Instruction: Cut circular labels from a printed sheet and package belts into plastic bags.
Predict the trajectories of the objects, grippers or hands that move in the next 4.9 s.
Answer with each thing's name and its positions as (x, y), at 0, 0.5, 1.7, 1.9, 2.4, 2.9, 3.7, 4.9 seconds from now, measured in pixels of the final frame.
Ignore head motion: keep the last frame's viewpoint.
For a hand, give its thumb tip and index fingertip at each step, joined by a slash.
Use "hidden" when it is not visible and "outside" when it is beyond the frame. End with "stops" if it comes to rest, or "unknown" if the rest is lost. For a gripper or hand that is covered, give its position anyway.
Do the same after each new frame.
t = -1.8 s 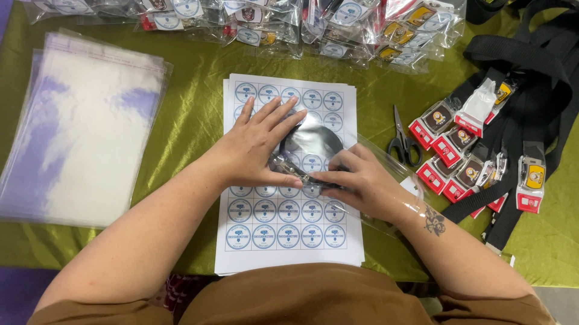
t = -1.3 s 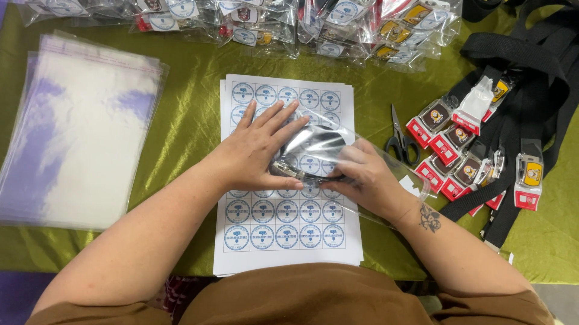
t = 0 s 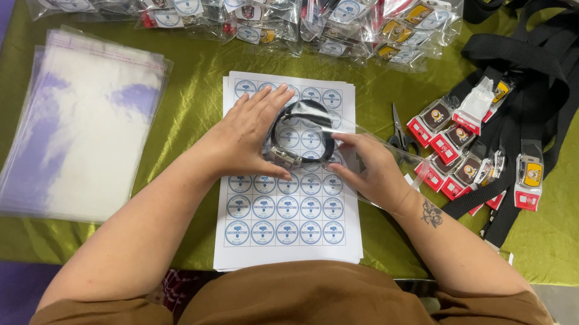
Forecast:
coiled black belt with metal buckle: (301, 135) (300, 133) (288, 158) (294, 151) (295, 151) (293, 151) (293, 146) (399, 105)
clear plastic bag: (344, 150) (343, 154) (331, 165) (331, 166) (334, 166) (335, 164) (336, 161) (448, 120)
left hand: (291, 184)/(291, 95) (256, 158)/(249, 121) (262, 109)/(263, 117) (293, 169)/(291, 94) (301, 201)/(306, 120) (298, 195)/(304, 118) (295, 186)/(301, 108) (263, 107)/(251, 71)
right hand: (331, 164)/(334, 136) (323, 178)/(329, 127) (319, 211)/(321, 130) (322, 199)/(325, 131) (328, 168)/(320, 148) (326, 178)/(314, 149) (338, 158)/(330, 143) (467, 136)/(454, 119)

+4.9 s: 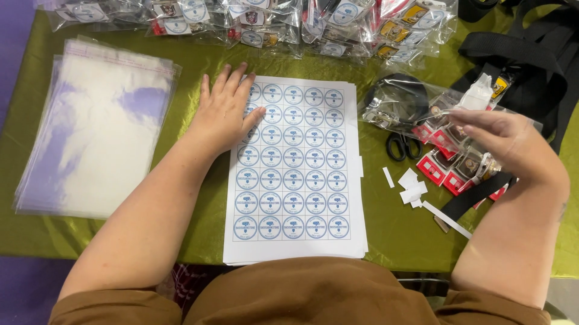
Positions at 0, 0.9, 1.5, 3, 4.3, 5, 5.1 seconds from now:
coiled black belt with metal buckle: (396, 102) (411, 100) stops
clear plastic bag: (445, 116) (461, 122) stops
black-handled scissors: (402, 139) (402, 139) (402, 139) (390, 181) (396, 131) (397, 136) (405, 137)
sheet of round blue labels: (293, 165) (293, 165) (293, 165) (293, 165) (298, 166) (273, 85) (280, 83)
left hand: (265, 108)/(252, 73) (267, 108)/(244, 66) (266, 108)/(246, 71) (242, 89)/(242, 77) (239, 74)/(242, 75) (130, 48)/(137, 44) (140, 47)/(147, 42)
right hand: (464, 130)/(451, 114) (408, 170)/(409, 164) (400, 197)/(387, 175) (399, 195)/(405, 185) (370, 136)/(379, 128) (367, 151)/(369, 130) (377, 146)/(382, 125)

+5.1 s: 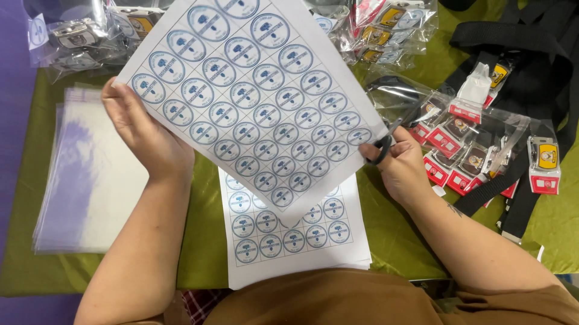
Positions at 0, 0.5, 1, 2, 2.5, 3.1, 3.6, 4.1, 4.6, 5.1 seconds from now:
black-handled scissors: (389, 137) (430, 126) (371, 148) (343, 172) (330, 174) (329, 167) (328, 167) (328, 164) stops
sheet of round blue labels: (255, 101) (284, 85) (171, 100) (183, 133) (192, 143) (221, 133) (227, 132) (226, 133) stops
left hand: (118, 89)/(126, 81) (303, 157)/(281, 160) (257, 136)/(283, 148) (262, 141)/(276, 145) (264, 158)/(272, 158) (274, 164)/(276, 162) (279, 166)/(275, 161) (283, 166)/(273, 159) (284, 166)/(270, 157) (287, 166)/(268, 155)
right hand: (364, 148)/(369, 126) (397, 131)/(410, 121) (357, 164)/(353, 157) (327, 201)/(333, 179) (332, 206)/(315, 184) (328, 197)/(308, 174) (325, 195)/(306, 172) (323, 192)/(310, 175) (322, 187)/(317, 180) (319, 185)/(321, 183)

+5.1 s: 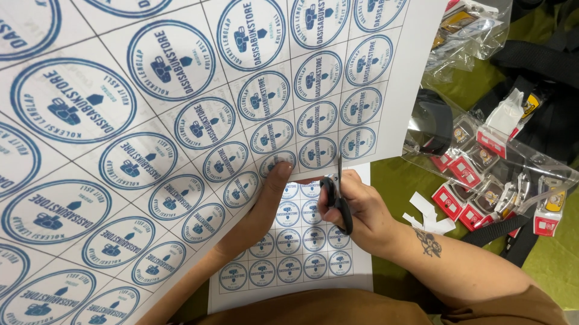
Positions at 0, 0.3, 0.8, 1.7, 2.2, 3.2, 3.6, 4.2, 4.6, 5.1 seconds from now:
black-handled scissors: (338, 188) (338, 186) (337, 185) (338, 188) (337, 185) (342, 184) (352, 186) (353, 184) (352, 185) (356, 188)
sheet of round blue labels: (205, 124) (204, 124) (204, 131) (208, 142) (209, 139) (223, 140) (233, 138) (237, 138) (236, 138) (244, 136)
left hand: (285, 182)/(262, 162) (286, 181)/(262, 162) (292, 183)/(262, 161) (299, 182)/(272, 167) (300, 182)/(277, 163) (307, 189)/(276, 163) (314, 194)/(288, 166) (314, 194)/(289, 172) (314, 196)/(290, 171) (317, 211)/(290, 162)
right hand: (323, 215)/(321, 206) (321, 212)/(322, 207) (320, 208)/(325, 208) (324, 209)/(326, 206) (322, 207)/(331, 209) (331, 204)/(328, 206) (339, 211)/(327, 202) (342, 208)/(321, 182) (335, 206)/(331, 201) (336, 199)/(326, 181)

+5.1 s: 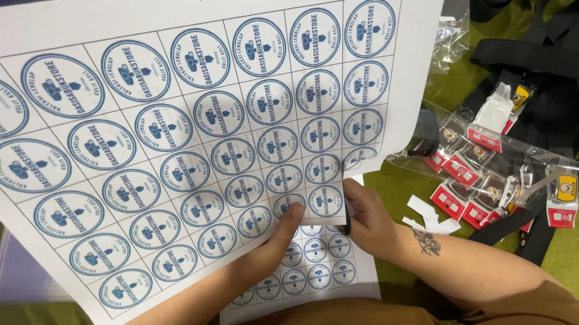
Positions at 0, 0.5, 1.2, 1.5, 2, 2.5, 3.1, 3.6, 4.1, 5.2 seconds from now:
black-handled scissors: (346, 194) (345, 193) (350, 193) (347, 191) (351, 191) (351, 192) (355, 197) (358, 206) (360, 203) (353, 194)
sheet of round blue labels: (231, 157) (231, 157) (237, 161) (238, 162) (243, 162) (244, 162) (252, 163) (258, 163) (262, 164) (257, 179)
left hand: (307, 220)/(277, 176) (308, 219)/(280, 181) (301, 217)/(281, 184) (304, 215)/(283, 185) (304, 214)/(284, 188) (304, 214)/(285, 185) (306, 216)/(289, 187) (310, 222)/(289, 184) (312, 220)/(290, 180) (288, 257)/(327, 247)
right hand: (327, 207)/(316, 191) (325, 211)/(316, 191) (325, 207)/(314, 188) (328, 204)/(314, 186) (328, 205)/(318, 185) (329, 203)/(318, 186) (330, 202)/(320, 180) (334, 199)/(323, 176) (337, 193)/(328, 174) (341, 191)/(327, 184)

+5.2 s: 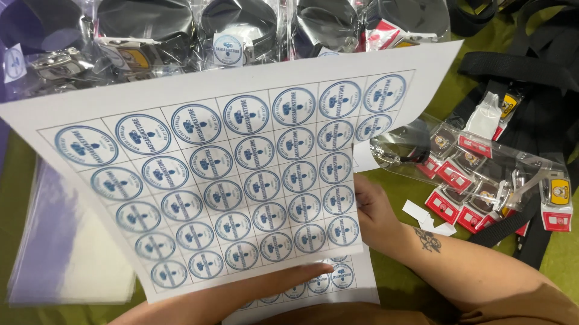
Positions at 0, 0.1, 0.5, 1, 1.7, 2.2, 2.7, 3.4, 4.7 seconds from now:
black-handled scissors: (349, 201) (349, 200) (322, 184) (331, 191) (323, 199) (323, 199) stops
sheet of round blue labels: (258, 187) (252, 180) (254, 173) (247, 186) (225, 191) (228, 192) (229, 192) (235, 198) (237, 200)
left hand: (289, 264)/(327, 254) (327, 306)/(321, 264) (248, 110)/(237, 68) (251, 107)/(242, 117) (261, 143)/(231, 129) (264, 147)/(245, 126) (266, 148)/(244, 130) (273, 155)/(256, 133) (277, 147)/(258, 147)
right hand: (337, 197)/(324, 191) (334, 196)/(322, 194) (319, 194)/(332, 205) (319, 202)/(315, 201) (320, 214)/(326, 213) (314, 215)/(323, 214) (315, 211)/(328, 214) (312, 213)/(313, 210) (312, 205)/(324, 211)

